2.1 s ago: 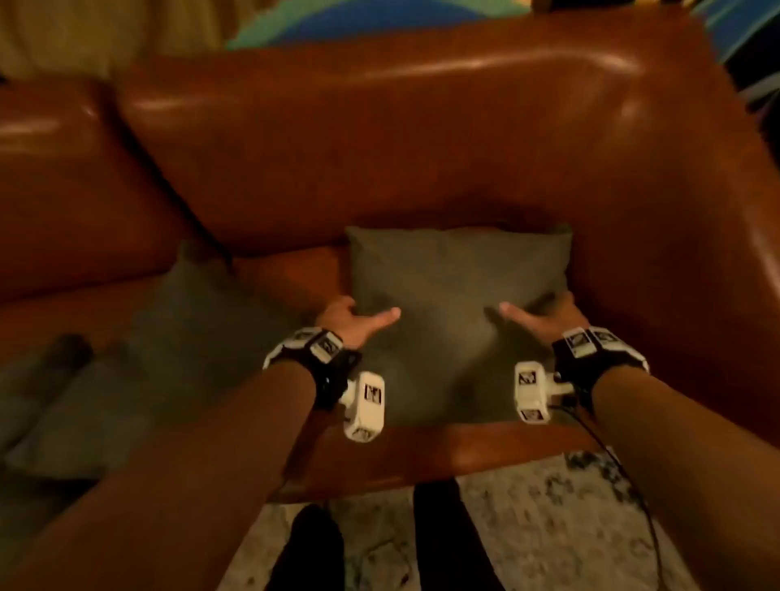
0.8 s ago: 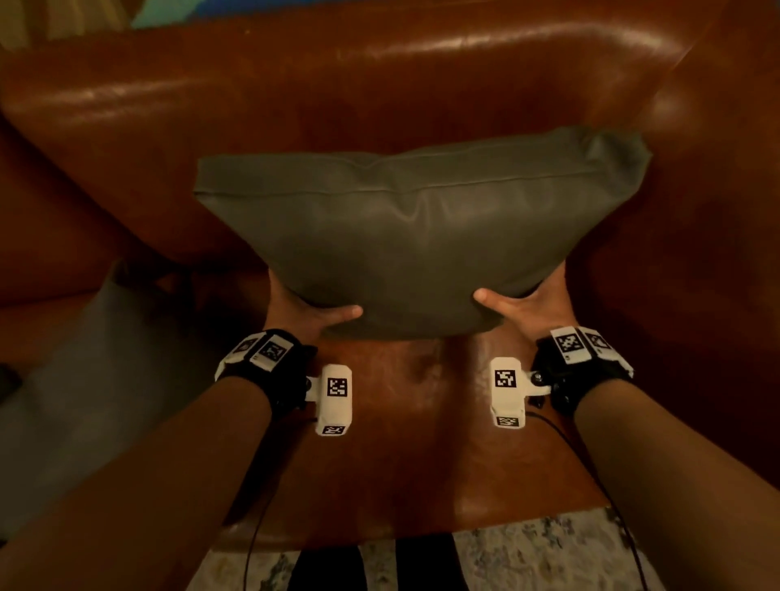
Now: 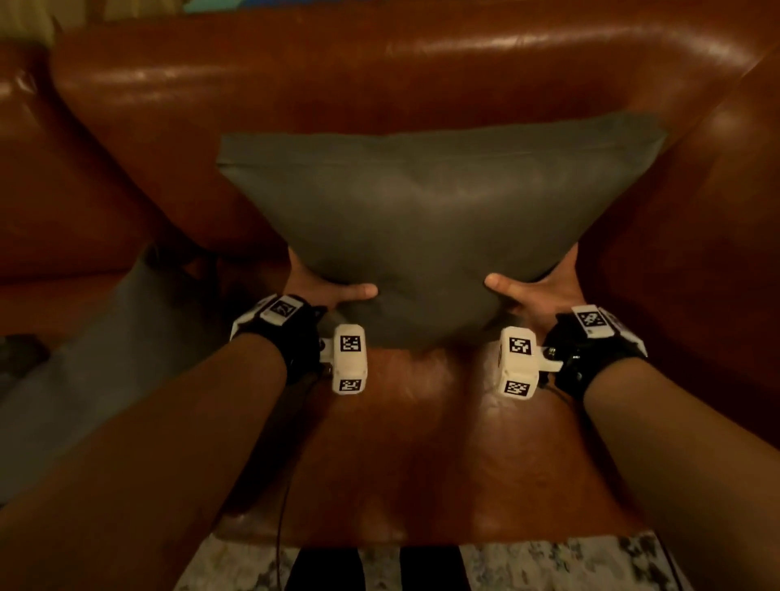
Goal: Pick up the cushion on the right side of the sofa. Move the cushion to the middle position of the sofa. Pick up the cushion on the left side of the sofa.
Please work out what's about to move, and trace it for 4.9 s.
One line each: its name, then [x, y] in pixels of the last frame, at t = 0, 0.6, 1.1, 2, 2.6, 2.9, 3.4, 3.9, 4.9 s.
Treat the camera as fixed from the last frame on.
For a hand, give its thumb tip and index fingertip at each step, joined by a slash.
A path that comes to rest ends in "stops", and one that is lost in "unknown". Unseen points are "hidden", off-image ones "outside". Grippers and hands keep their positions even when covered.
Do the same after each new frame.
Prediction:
gray square cushion: [436, 225] [364, 258] [364, 258] [364, 258] [364, 258] [364, 258] [364, 258] [364, 258] hidden
gray square cushion: [104, 353] [104, 353] [93, 427] [83, 273] [127, 250] [159, 243] [147, 258] [158, 262] [158, 262]
gray square cushion: [17, 359] [17, 359] [17, 359] [17, 359] [17, 359] [17, 359] [17, 359] [17, 359] outside
left hand: [384, 291]/[309, 237] [92, 481]/[80, 470] outside/[35, 485] outside [16, 330]/[10, 282] [50, 315]/[48, 276] [34, 344]/[5, 300] outside outside
right hand: [482, 284]/[538, 232] [336, 407]/[340, 406] [91, 360]/[176, 298] [130, 295]/[214, 253] [148, 307]/[200, 269] [173, 303]/[235, 263] [154, 330]/[235, 284] [106, 416]/[114, 410] outside

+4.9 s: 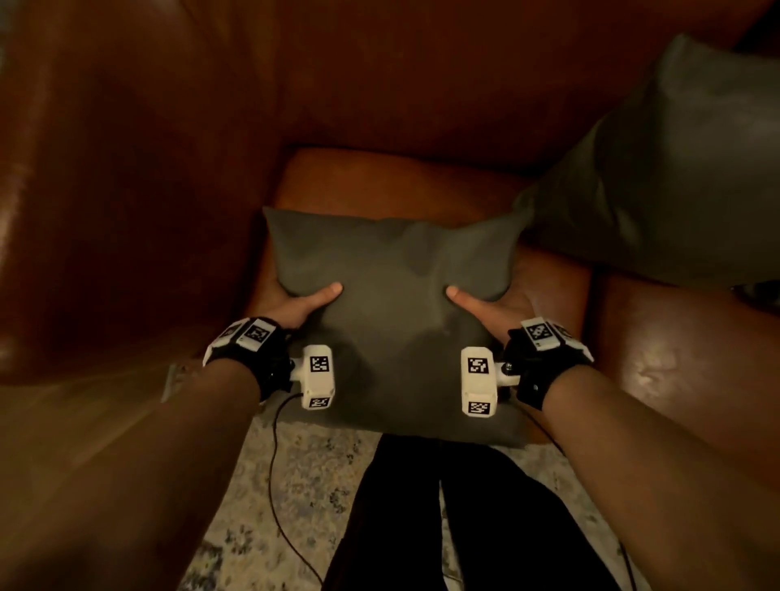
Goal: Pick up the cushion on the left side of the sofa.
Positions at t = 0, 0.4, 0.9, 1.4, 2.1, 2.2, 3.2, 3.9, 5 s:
gray square cushion: [396, 319] [419, 131] [413, 111] [426, 119] [429, 105] [427, 100] [412, 105] [328, 104] [343, 92]
left hand: [347, 281]/[302, 260] [336, 205]/[278, 139] [347, 171]/[302, 117] [354, 170]/[302, 115] [361, 118]/[361, 147] [350, 91]/[333, 125] [354, 156]/[305, 107] [274, 153]/[226, 104] [313, 171]/[295, 64]
right hand: [446, 286]/[489, 266] [482, 202]/[558, 151] [460, 164]/[528, 140] [491, 169]/[533, 182] [503, 119]/[473, 185] [517, 116]/[499, 179] [416, 165]/[447, 18] [325, 133]/[319, 7] [337, 123]/[424, 127]

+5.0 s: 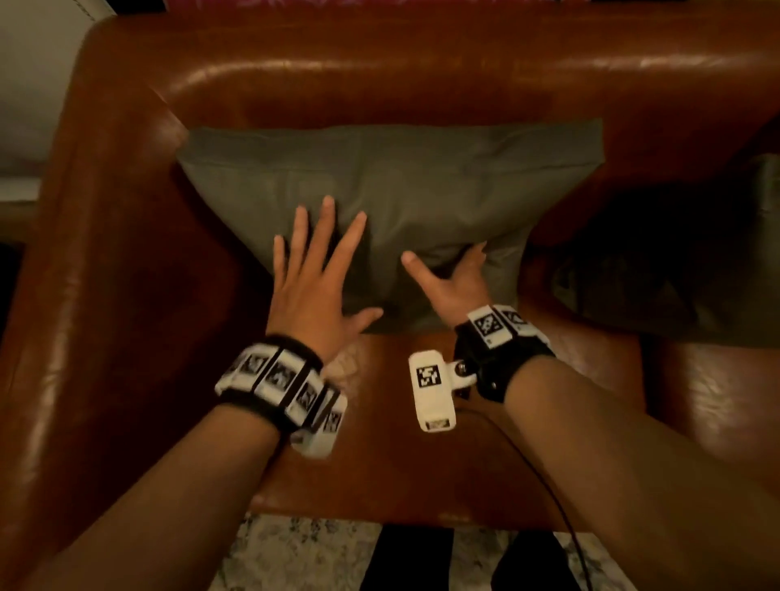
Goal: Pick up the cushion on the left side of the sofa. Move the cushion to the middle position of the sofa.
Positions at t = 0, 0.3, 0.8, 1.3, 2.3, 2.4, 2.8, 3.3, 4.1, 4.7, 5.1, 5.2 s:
gray square cushion: [689, 258] [689, 258] [689, 258] [689, 258] [677, 247] [676, 245] [664, 234] [596, 250] stops
gray square cushion: [392, 219] [392, 233] [402, 219] [358, 238] stops
left hand: [379, 310]/[356, 213] [334, 312]/[312, 318] [341, 254]/[369, 269] [400, 309]/[422, 333] [711, 315]/[663, 268] [766, 300]/[665, 254] [737, 270]/[658, 237] outside outside outside outside outside
right hand: [398, 258]/[475, 239] [462, 273]/[473, 293] [468, 250]/[465, 270] [556, 313]/[542, 320] outside outside outside outside outside outside outside outside

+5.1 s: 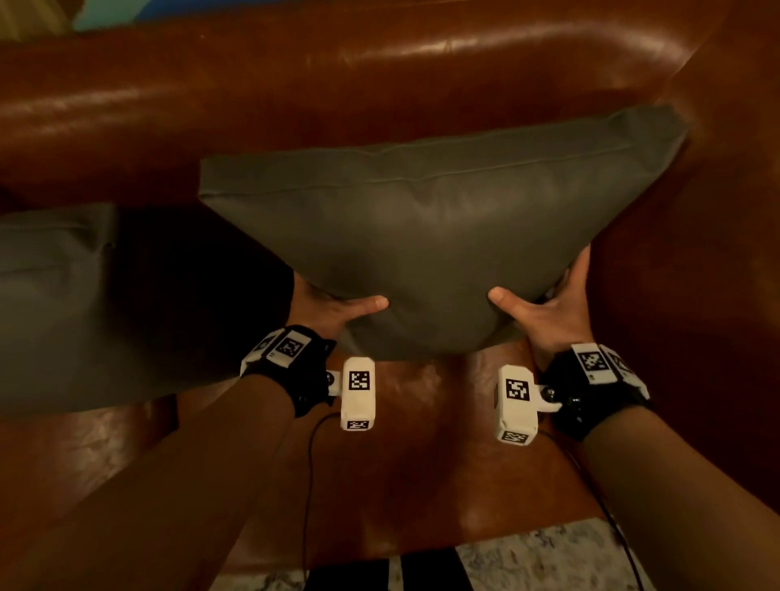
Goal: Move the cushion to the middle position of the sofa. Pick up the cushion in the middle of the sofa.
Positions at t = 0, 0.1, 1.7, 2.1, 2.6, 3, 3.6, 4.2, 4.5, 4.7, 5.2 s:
gray square cushion: [104, 307] [104, 307] [104, 307] [104, 307] [104, 307] [104, 307] [130, 283] [141, 273] [131, 290] [120, 298] [96, 294]

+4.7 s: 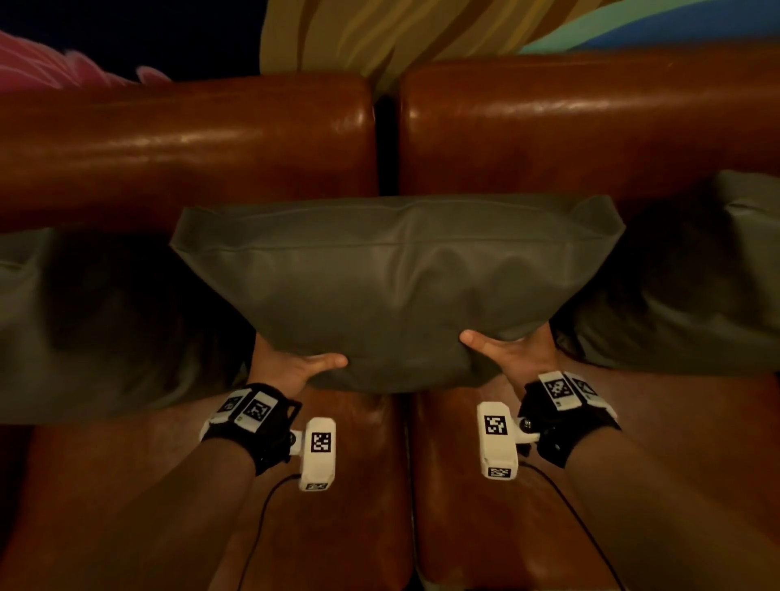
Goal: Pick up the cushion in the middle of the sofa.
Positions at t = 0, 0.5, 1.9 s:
left hand: [339, 365]/[301, 322] [353, 341]/[302, 312] [329, 411]/[316, 397]
right hand: [468, 338]/[497, 303] [458, 326]/[499, 288] [461, 388]/[470, 386]

